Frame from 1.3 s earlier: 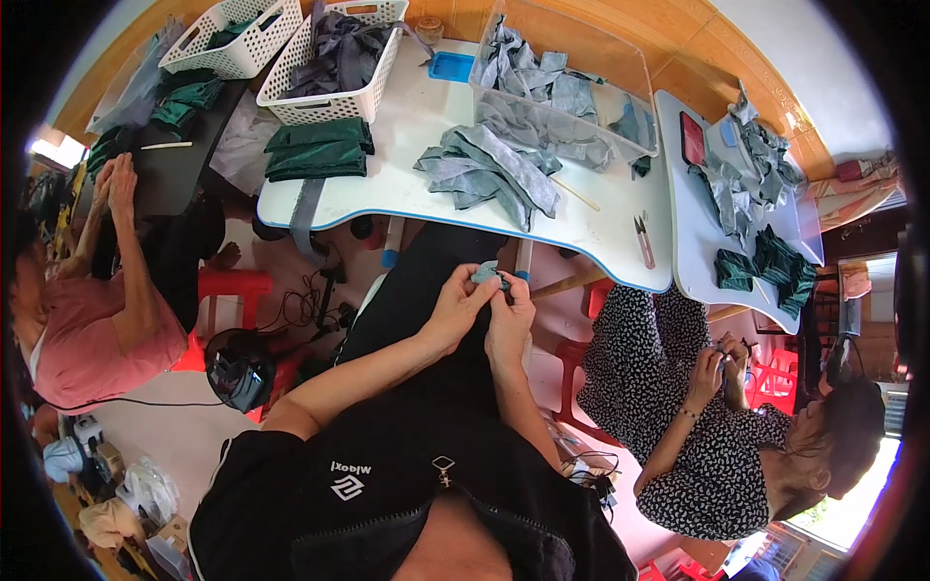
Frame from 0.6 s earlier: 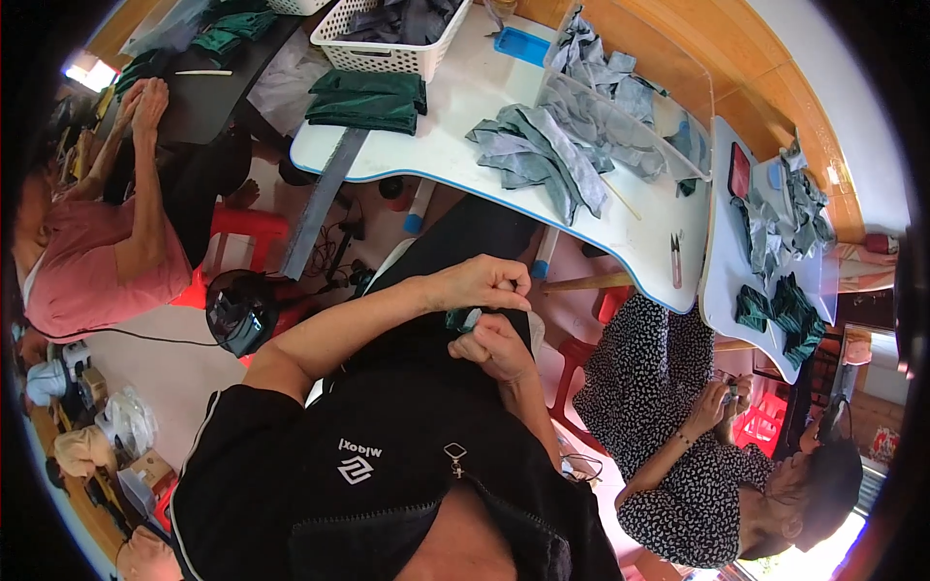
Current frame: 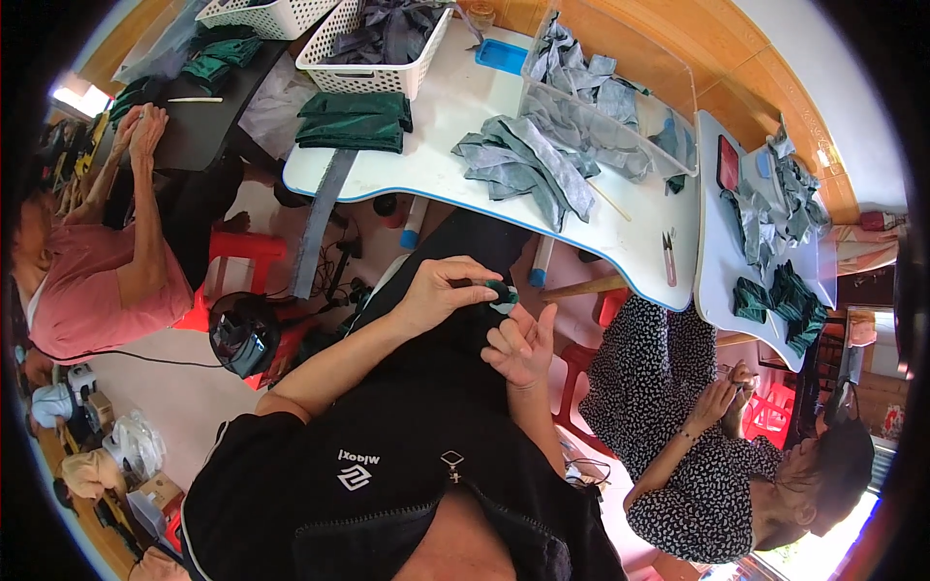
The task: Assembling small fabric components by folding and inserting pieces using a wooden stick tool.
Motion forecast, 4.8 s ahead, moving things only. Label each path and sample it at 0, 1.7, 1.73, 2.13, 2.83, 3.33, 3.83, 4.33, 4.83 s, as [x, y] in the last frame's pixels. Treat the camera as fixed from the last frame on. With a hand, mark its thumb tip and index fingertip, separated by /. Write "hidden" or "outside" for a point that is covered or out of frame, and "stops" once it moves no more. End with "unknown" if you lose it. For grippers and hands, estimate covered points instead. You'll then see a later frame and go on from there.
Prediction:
green velvet strip with grey backing: [501, 296] [486, 299] [491, 299] [478, 271] [462, 127] [441, 151] stops
green velvet strip with grey backing: [535, 173] [535, 173] [535, 173] [535, 173] [552, 169] [545, 207] [556, 240] [537, 238] [557, 237]
left hand: [485, 311]/[493, 294] [485, 301]/[487, 297] [491, 304]/[493, 300] [452, 240]/[457, 231] [472, 126]/[472, 91] [562, 211]/[565, 202] [567, 266]/[570, 254] [552, 233]/[548, 226] [567, 243]/[563, 242]
right hand: [544, 316]/[501, 315] [494, 345]/[495, 334] [489, 345]/[490, 341] [506, 322]/[503, 324] [572, 175]/[581, 163] [567, 241]/[564, 233] [578, 265]/[578, 264] [559, 256]/[551, 253] [558, 255]/[561, 258]

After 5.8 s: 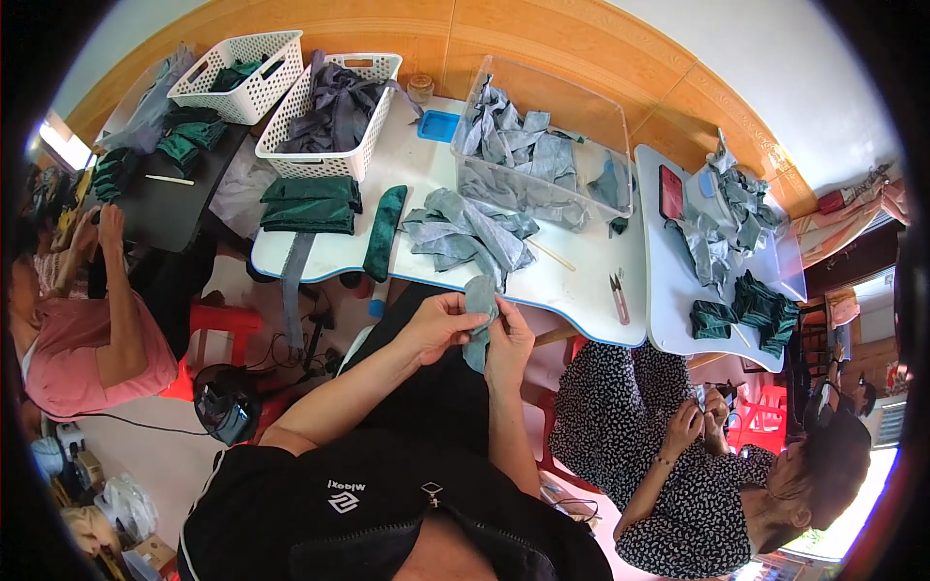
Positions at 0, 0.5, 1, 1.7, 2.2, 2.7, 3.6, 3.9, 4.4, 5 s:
green velvet strip with grey backing: [480, 315] [473, 323] [466, 318] [451, 326] [455, 337] [464, 323] [396, 385] [420, 359] [414, 325] [475, 353]
left hand: [480, 333]/[478, 328] [479, 337]/[476, 328] [469, 327]/[468, 322] [466, 348]/[458, 320] [462, 346]/[460, 325] [460, 340]/[451, 331] [440, 370]/[429, 359] [433, 363]/[441, 356] [403, 315]/[408, 307] [448, 364]/[461, 337]
right hand: [483, 333]/[483, 317] [482, 335]/[482, 321] [472, 337]/[472, 326] [456, 341]/[454, 329] [459, 353]/[457, 335] [464, 351]/[465, 335] [403, 402]/[396, 403] [452, 392]/[424, 412] [464, 410]/[452, 372] [494, 366]/[484, 372]

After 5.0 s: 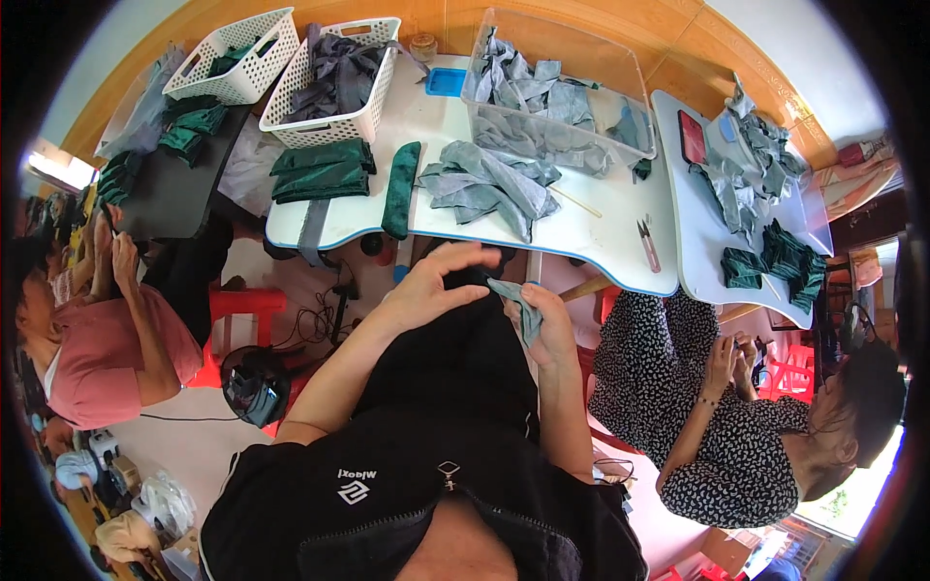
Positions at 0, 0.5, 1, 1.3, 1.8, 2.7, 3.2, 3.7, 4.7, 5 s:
green velvet strip with grey backing: [503, 292] [510, 278] [505, 286] [501, 280] [499, 284] [504, 296] [499, 290] [467, 322] [480, 289] [450, 265]
left hand: [475, 306]/[486, 274] [492, 299]/[497, 296] [498, 324]/[496, 319] [492, 296]/[488, 298] [496, 293]/[495, 294] [496, 306]/[497, 309] [482, 274]/[469, 279] [473, 304]/[465, 297] [447, 276]/[449, 273] [400, 229]/[405, 224]
right hand: [524, 305]/[514, 313] [494, 310]/[500, 302] [516, 307]/[518, 292] [503, 310]/[504, 294] [499, 308]/[496, 294] [497, 308]/[498, 296] [475, 309]/[476, 304] [450, 332]/[442, 349] [472, 325]/[467, 321] [455, 319]/[449, 328]

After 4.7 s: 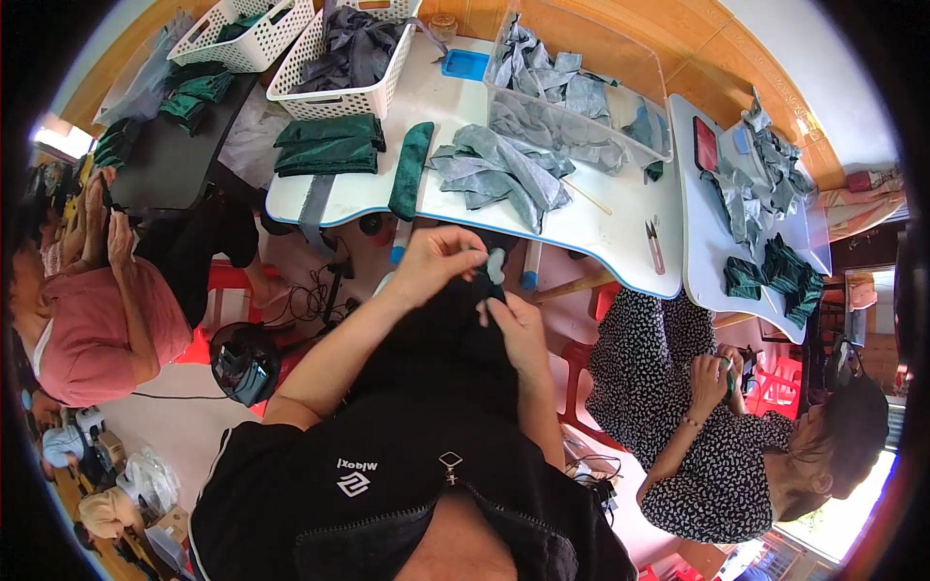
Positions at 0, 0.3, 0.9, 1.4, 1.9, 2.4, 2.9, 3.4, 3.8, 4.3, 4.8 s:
green velvet strip with grey backing: [491, 279] [463, 252] [427, 186] [418, 166] stops
green velvet strip with grey backing: hidden [506, 175] [517, 148] [506, 194] [553, 173] [603, 219] [587, 251] [582, 237] [570, 255] [551, 246] [529, 254]
green velvet strip with grey backing: hidden hidden hidden [504, 152] [505, 136] [530, 156] [520, 160] stops
left hand: [474, 269]/[476, 266] [429, 214]/[434, 209] [432, 140]/[434, 116] [514, 173]/[514, 192] [521, 147]/[538, 154] [511, 141]/[530, 145] [590, 241]/[591, 248] [579, 247]/[578, 233] [561, 269]/[556, 261] [547, 267]/[543, 256] [542, 269]/[540, 266]
right hand: [493, 321]/[487, 316] [478, 315]/[469, 322] [527, 161]/[531, 156] [529, 200]/[530, 192] [559, 207]/[563, 202] [629, 228]/[622, 223] [607, 260]/[607, 246] [575, 269]/[571, 266] [572, 264]/[571, 258] [558, 267]/[561, 249] [534, 268]/[539, 253]

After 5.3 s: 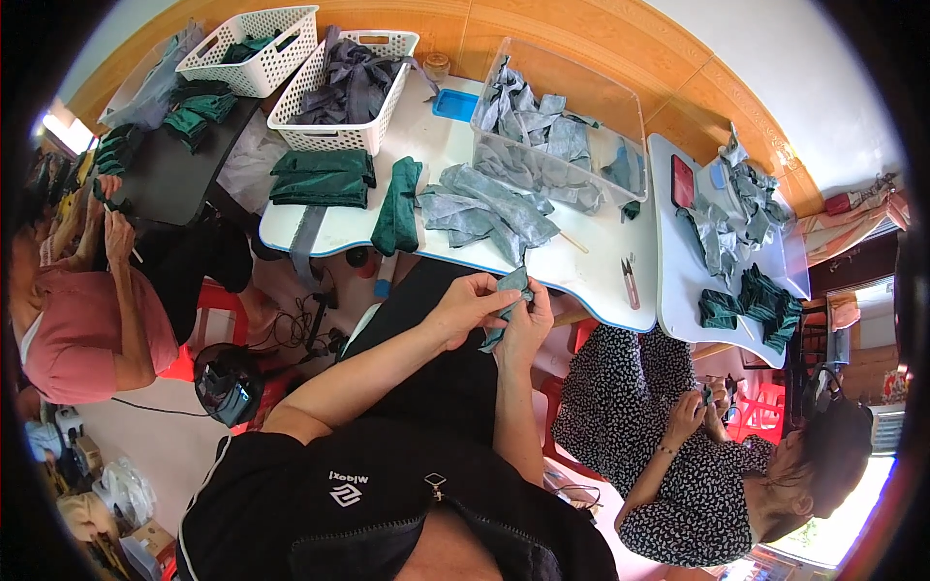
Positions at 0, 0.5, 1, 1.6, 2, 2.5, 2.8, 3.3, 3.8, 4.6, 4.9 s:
green velvet strip with grey backing: [507, 299] [496, 301] [446, 339] [467, 330] [469, 300] [490, 281] [497, 291] [502, 288] [486, 297] [488, 309] [481, 306]
left hand: [508, 306]/[502, 311] [490, 283]/[476, 284] [487, 324]/[473, 330] [456, 329]/[459, 323] [430, 279]/[432, 277] [465, 318]/[473, 301] [469, 324]/[472, 317] [455, 339]/[456, 325] [461, 335]/[455, 336] [471, 334]/[475, 331] [456, 299]/[452, 303]
right hand: [508, 310]/[516, 292] [484, 316]/[491, 303] [439, 354]/[439, 376] [524, 371]/[480, 359] [503, 365]/[491, 360] [519, 316]/[501, 307] [480, 321]/[488, 314] [481, 329]/[484, 314] [464, 323]/[469, 311] [470, 326]/[475, 317] [457, 332]/[464, 320]

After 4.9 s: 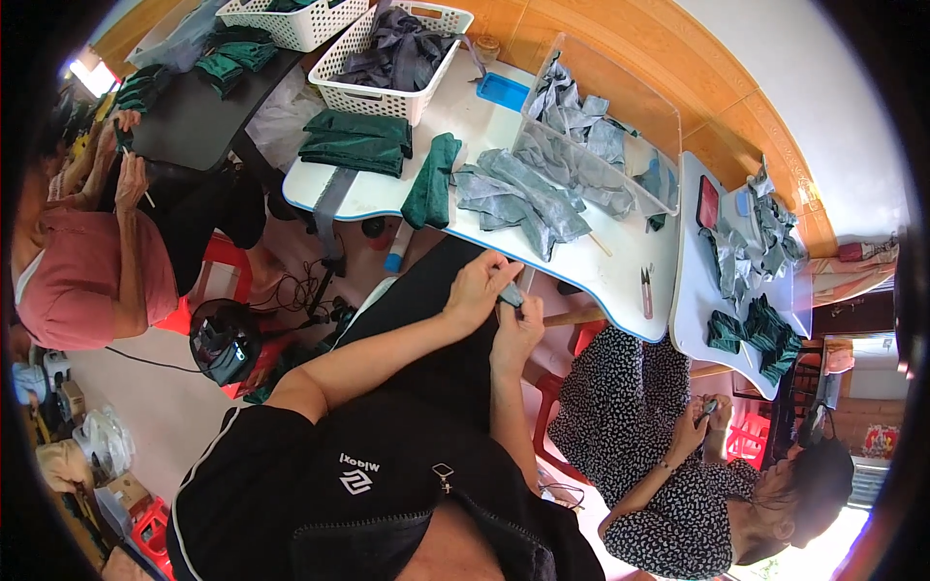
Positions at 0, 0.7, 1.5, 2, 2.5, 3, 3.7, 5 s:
green velvet strip with grey backing: [510, 295] [448, 368] [488, 288] [451, 169] stops
green velvet strip with grey backing: [535, 192] [535, 192] [535, 192] [548, 186] [532, 189] [539, 250] [547, 263] [528, 278]
left hand: [512, 282]/[505, 286] [517, 384]/[513, 378] [508, 289]/[518, 277] [473, 139]/[473, 108] [520, 191]/[523, 195] [560, 247]/[565, 247] [577, 282]/[570, 272] [549, 283]/[544, 284]
right hand: [505, 316]/[514, 306] [441, 404]/[437, 402] [486, 347]/[507, 314] [573, 202]/[578, 196] [556, 189]/[556, 187] [568, 275]/[565, 276] [587, 273]/[583, 283] [550, 288]/[555, 276]

